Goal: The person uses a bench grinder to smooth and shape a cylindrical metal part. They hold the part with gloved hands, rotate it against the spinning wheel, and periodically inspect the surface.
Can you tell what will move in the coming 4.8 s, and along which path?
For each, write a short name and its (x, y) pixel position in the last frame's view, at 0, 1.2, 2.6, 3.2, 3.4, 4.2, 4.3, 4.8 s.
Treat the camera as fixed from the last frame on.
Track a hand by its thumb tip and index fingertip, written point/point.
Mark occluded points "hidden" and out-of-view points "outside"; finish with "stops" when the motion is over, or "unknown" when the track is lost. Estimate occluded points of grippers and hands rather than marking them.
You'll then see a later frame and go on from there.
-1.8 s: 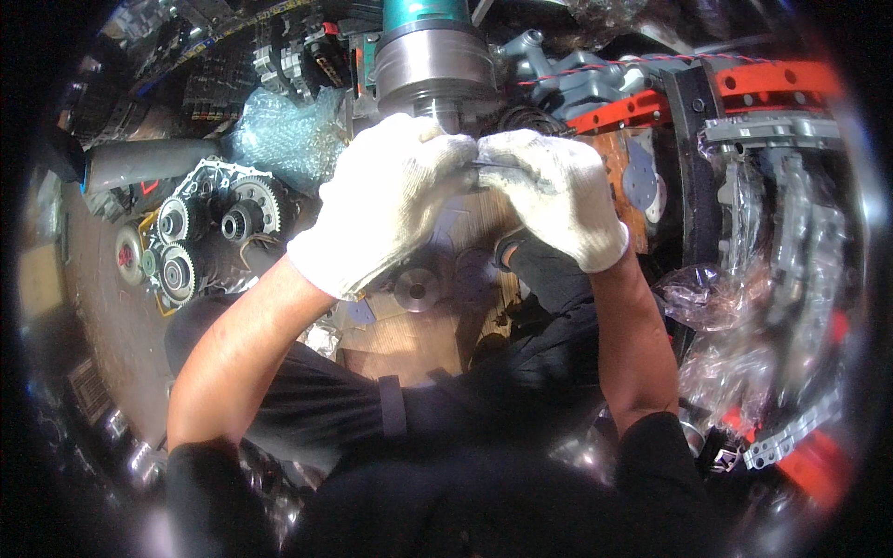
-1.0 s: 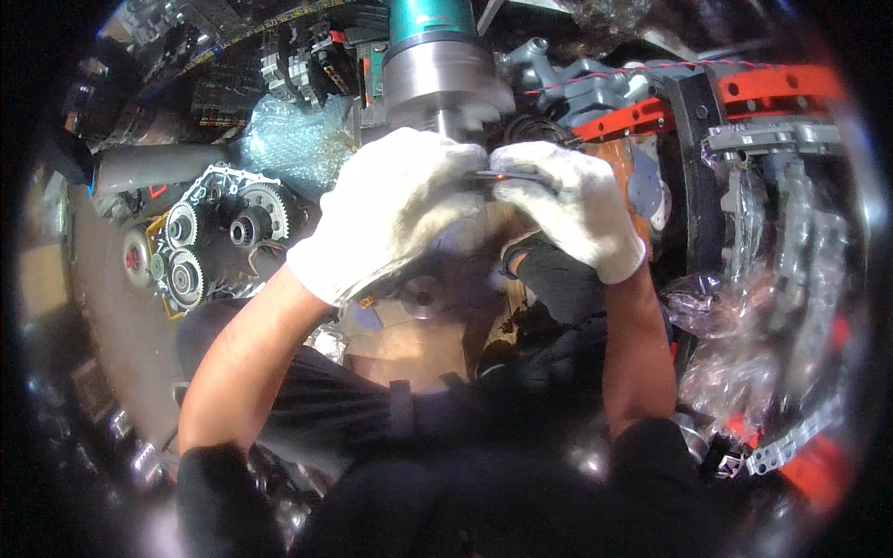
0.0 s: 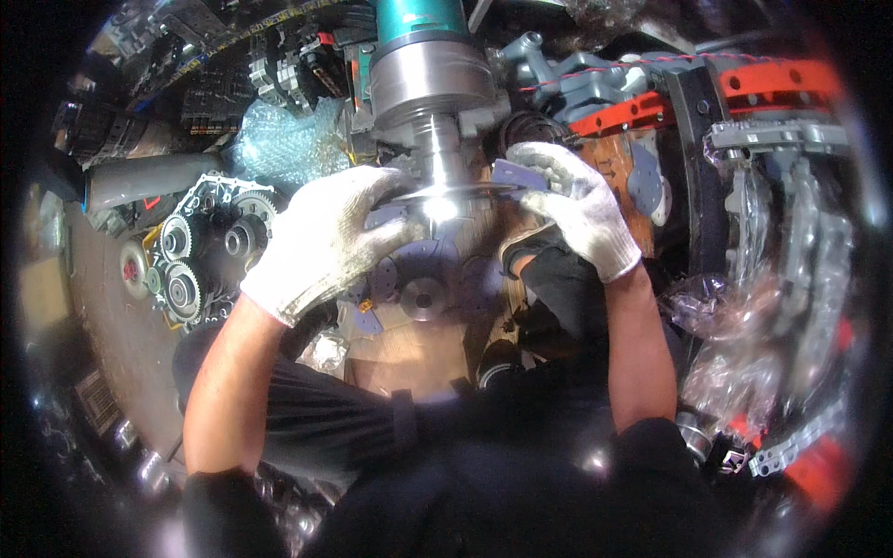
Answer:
purple sanding disc with holes: hidden hidden (570, 220) (578, 217) (539, 239) (488, 284) stops
left hand: (411, 228)/(401, 184) (388, 228)/(386, 184) (353, 235)/(362, 185) (477, 330)/(449, 295) (528, 316)/(484, 245) (493, 306)/(490, 248) (492, 309)/(489, 250) (506, 338)/(514, 283)
right hand: (528, 194)/(517, 156) (600, 150)/(604, 153) (570, 239)/(570, 238) (587, 224)/(591, 213) (551, 262)/(562, 251) (507, 329)/(489, 257) (508, 333)/(486, 262) (502, 328)/(493, 284)

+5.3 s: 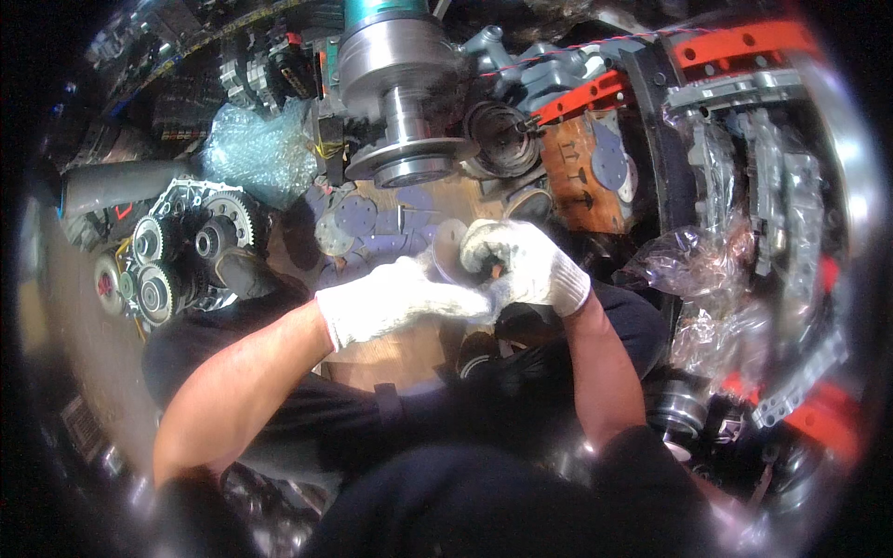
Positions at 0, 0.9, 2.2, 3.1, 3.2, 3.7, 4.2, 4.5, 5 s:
purple sanding disc with holes: (452, 251) (454, 257) (441, 254) (444, 256) (445, 256) (451, 252) (461, 245) (453, 238) (453, 230)
left hand: (476, 304)/(480, 291) (458, 332)/(448, 269) (462, 313)/(431, 259) (467, 319)/(435, 273) (467, 313)/(433, 262) (480, 314)/(442, 265) (506, 313)/(478, 260) (494, 290)/(475, 252) (476, 264)/(461, 240)
right hand: (476, 301)/(468, 264) (468, 299)/(452, 283) (564, 199)/(579, 212) (567, 211)/(565, 212) (567, 214)/(564, 216) (549, 179)/(542, 175) (548, 196)/(536, 178) (487, 333)/(470, 195) (468, 264)/(456, 196)

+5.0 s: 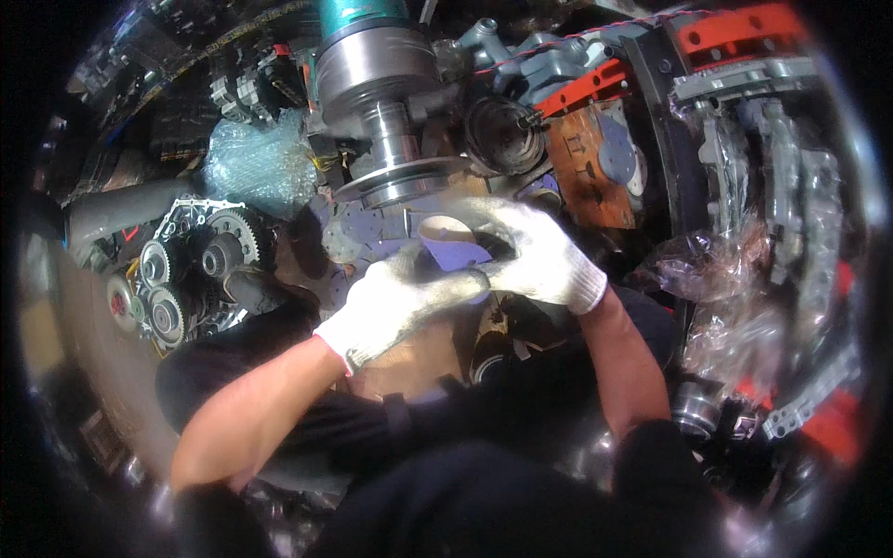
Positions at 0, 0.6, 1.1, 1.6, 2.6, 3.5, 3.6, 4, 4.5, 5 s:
purple sanding disc with holes: (451, 246) (458, 264) (460, 267) (462, 272) (480, 264) (478, 234) (480, 232) (474, 223) (472, 231) (482, 247)
left hand: (475, 281)/(461, 253) (456, 270)/(453, 251) (458, 264)/(453, 249) (463, 266)/(458, 249) (473, 240)/(465, 241) (481, 288)/(477, 273) (473, 292)/(471, 282) (478, 279)/(473, 286) (470, 285)/(462, 285) (470, 299)/(456, 293)
right hand: (468, 280)/(452, 208) (475, 284)/(460, 219) (476, 276)/(465, 244) (483, 278)/(468, 245) (496, 267)/(487, 239) (496, 254)/(485, 227) (496, 254)/(484, 222) (512, 210)/(494, 182) (478, 240)/(468, 191) (531, 204)/(530, 200)

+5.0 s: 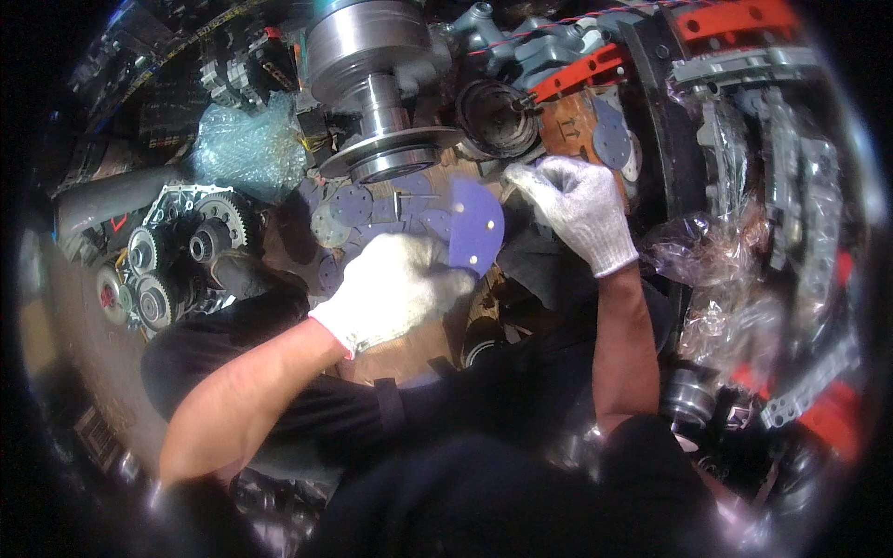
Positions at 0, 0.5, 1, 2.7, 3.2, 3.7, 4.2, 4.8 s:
purple sanding disc with holes: (474, 226) (499, 262) (498, 249) (418, 253) (367, 293) (305, 186) (339, 186) (360, 187)
left hand: (461, 279)/(447, 274) (426, 277)/(423, 267) (434, 283)/(425, 273) (392, 294)/(380, 270) (391, 270)/(409, 274) (315, 159)/(325, 184) (352, 192)/(370, 185) (361, 185)/(371, 184)
right hand: (525, 183)/(524, 179) (516, 272)/(483, 222) (517, 258)/(506, 228) (439, 251)/(423, 227) (420, 274)/(396, 254) (446, 260)/(437, 237) (454, 237)/(440, 212) (468, 210)/(465, 182)

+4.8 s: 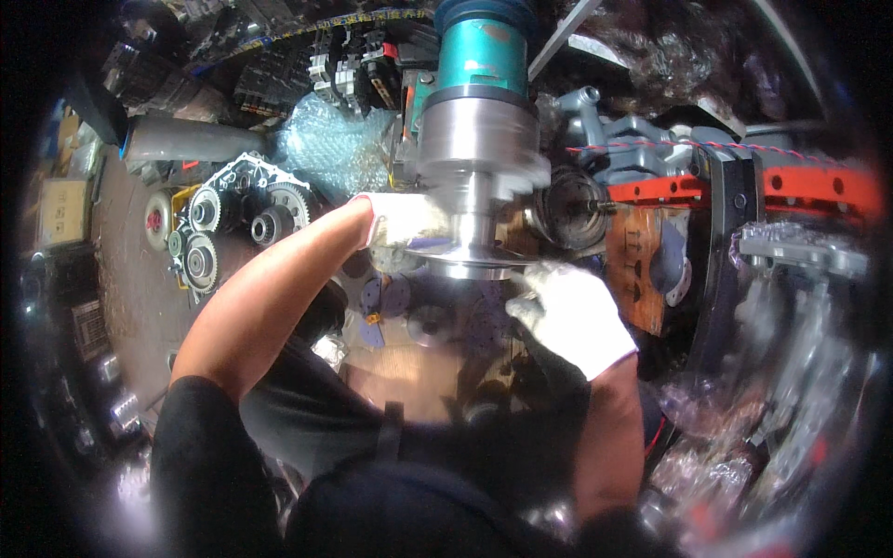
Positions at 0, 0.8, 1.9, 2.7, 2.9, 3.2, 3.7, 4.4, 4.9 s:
left hand: (431, 242)/(440, 243) (431, 239)/(441, 234) (446, 218)/(459, 222) (432, 228)/(448, 225) (422, 231)/(436, 225) (422, 232)/(443, 226) (419, 232)/(441, 226) (429, 225)/(445, 225) (444, 224)/(450, 222)
right hand: (518, 307)/(524, 278) (475, 290)/(517, 217) (462, 265)/(493, 225) (455, 264)/(492, 223) (457, 265)/(489, 222) stops

